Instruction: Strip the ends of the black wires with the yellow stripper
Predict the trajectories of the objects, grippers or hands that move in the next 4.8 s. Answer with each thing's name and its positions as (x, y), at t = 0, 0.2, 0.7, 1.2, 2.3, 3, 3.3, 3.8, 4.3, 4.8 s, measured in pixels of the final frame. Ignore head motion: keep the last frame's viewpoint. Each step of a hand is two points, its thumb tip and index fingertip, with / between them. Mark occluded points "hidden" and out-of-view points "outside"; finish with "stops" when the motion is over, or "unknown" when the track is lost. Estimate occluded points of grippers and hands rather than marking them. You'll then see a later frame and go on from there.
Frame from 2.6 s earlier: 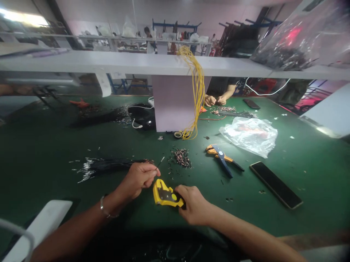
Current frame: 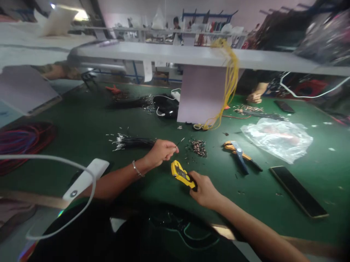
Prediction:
yellow and black wire stripper: (186, 178) (187, 182) (193, 181) (194, 179) (196, 177) (196, 174) (199, 171) (198, 172) (196, 173) (196, 173)
single short black wire: (177, 146) (178, 148) (180, 149) (178, 146) (178, 144) (173, 140) stops
left hand: (177, 151)/(177, 153) (177, 153)/(178, 155) (178, 153)/(180, 156) (178, 151)/(179, 154) (179, 149)/(179, 151) (176, 146)/(177, 147) (174, 143)/(175, 144) (175, 140)/(177, 143) stops

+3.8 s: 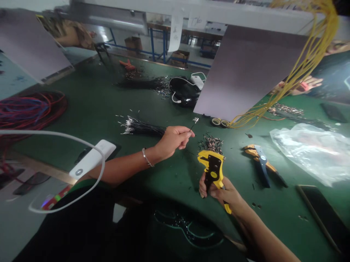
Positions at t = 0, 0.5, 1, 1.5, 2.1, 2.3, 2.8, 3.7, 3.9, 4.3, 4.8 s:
yellow and black wire stripper: (214, 175) (210, 175) (210, 176) (210, 177) (210, 178) (210, 178) (209, 178) (206, 180) (207, 178) stops
single short black wire: (191, 130) (191, 131) (191, 131) (192, 133) (192, 134) (192, 135) (193, 136) (194, 138) (194, 140) (193, 138) (194, 141)
left hand: (191, 134)/(194, 138) (192, 136)/(195, 138) (193, 136)/(196, 139) (193, 138)/(197, 141) (195, 138)/(197, 142) (195, 139)/(197, 142) (195, 141)/(197, 144) (194, 143)/(195, 146) stops
right hand: (210, 194)/(204, 182) (208, 195)/(200, 182) (208, 197)/(199, 182) (205, 195)/(201, 186) (203, 192)/(203, 189) (203, 193)/(204, 191) (202, 193)/(203, 190) (201, 196)/(203, 189) (202, 194)/(203, 189) (204, 195)/(204, 188) (205, 196)/(205, 190)

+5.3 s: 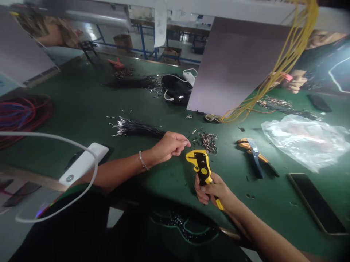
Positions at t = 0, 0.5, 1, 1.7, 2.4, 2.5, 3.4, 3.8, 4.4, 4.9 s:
yellow and black wire stripper: (204, 172) (204, 170) (203, 170) (204, 167) (230, 158) (230, 158) (184, 187) stops
single short black wire: (188, 139) (188, 139) (186, 137) (187, 139) (178, 129) (185, 130) (188, 133) (192, 146) (188, 135) (188, 135)
left hand: (188, 143)/(189, 146) (188, 144)/(189, 147) (186, 142)/(187, 145) (187, 143)/(187, 145) (182, 136)/(183, 139) (183, 134)/(184, 137) (185, 136)/(189, 140) (191, 147)/(195, 150) (188, 140)/(191, 144) (189, 144)/(192, 145)
right hand: (201, 191)/(200, 184) (203, 189)/(201, 183) (204, 191)/(200, 183) (204, 189)/(200, 180) (220, 180)/(215, 169) (222, 178)/(218, 166) (189, 192)/(186, 181) (189, 162)/(186, 162) (191, 164)/(189, 164) (191, 166)/(190, 166)

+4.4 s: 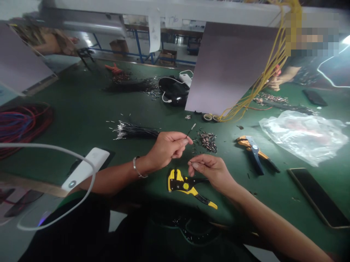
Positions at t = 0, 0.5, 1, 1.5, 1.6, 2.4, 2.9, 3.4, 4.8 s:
single short black wire: (188, 135) (187, 136) (196, 149) (195, 149) (195, 150) (191, 142) (195, 154) (194, 152) (188, 148)
left hand: (187, 141)/(191, 144) (189, 144)/(191, 146) (196, 156)/(198, 160) (195, 158)/(196, 161) (195, 157)/(197, 161) (194, 151)/(195, 153) (193, 155)/(198, 158) (197, 154)/(192, 162) (189, 151)/(188, 151)
right hand: (192, 164)/(190, 165) (192, 166)/(190, 167) (194, 163)/(196, 170) (194, 163)/(195, 170) (194, 162)/(196, 170) (199, 161)/(197, 167) (199, 160)/(194, 161) (199, 156)/(196, 161) (194, 198)/(190, 177)

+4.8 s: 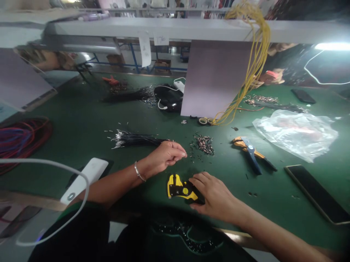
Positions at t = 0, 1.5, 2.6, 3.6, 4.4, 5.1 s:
yellow and black wire stripper: (186, 191) (209, 168) (211, 171) (210, 174) (209, 178) (213, 179)
single short black wire: (185, 153) (187, 154) (189, 155) (188, 159) (187, 162) (190, 164)
left hand: (186, 156)/(185, 156) (188, 157)/(185, 158) (189, 159)/(187, 160) (190, 163)/(189, 162) (187, 164)/(187, 164) (187, 166)/(187, 169)
right hand: (194, 203)/(189, 182) (216, 192)/(197, 168) (218, 195)/(198, 170) (209, 191)/(197, 174) (205, 192)/(198, 181) (213, 195)/(203, 182)

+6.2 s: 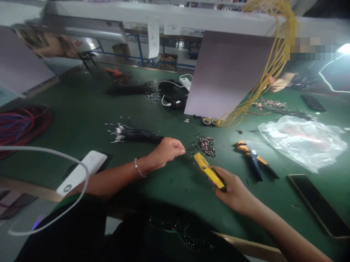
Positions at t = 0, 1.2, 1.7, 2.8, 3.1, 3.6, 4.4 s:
yellow and black wire stripper: (212, 175) (205, 165) (202, 164) (194, 166) (192, 164) (192, 162) (195, 160)
single short black wire: (185, 151) (188, 154) (188, 157) hidden hidden hidden (192, 158)
left hand: (184, 152)/(183, 153) (187, 156)/(187, 157) (188, 158)/(187, 160) (190, 168)/(192, 170) (190, 164)/(191, 167) (191, 164)/(192, 166) (193, 161)/(191, 163)
right hand: (213, 187)/(204, 171) (203, 177)/(197, 164) (197, 176)/(193, 164) (193, 179)/(192, 172) (192, 176)/(191, 170) stops

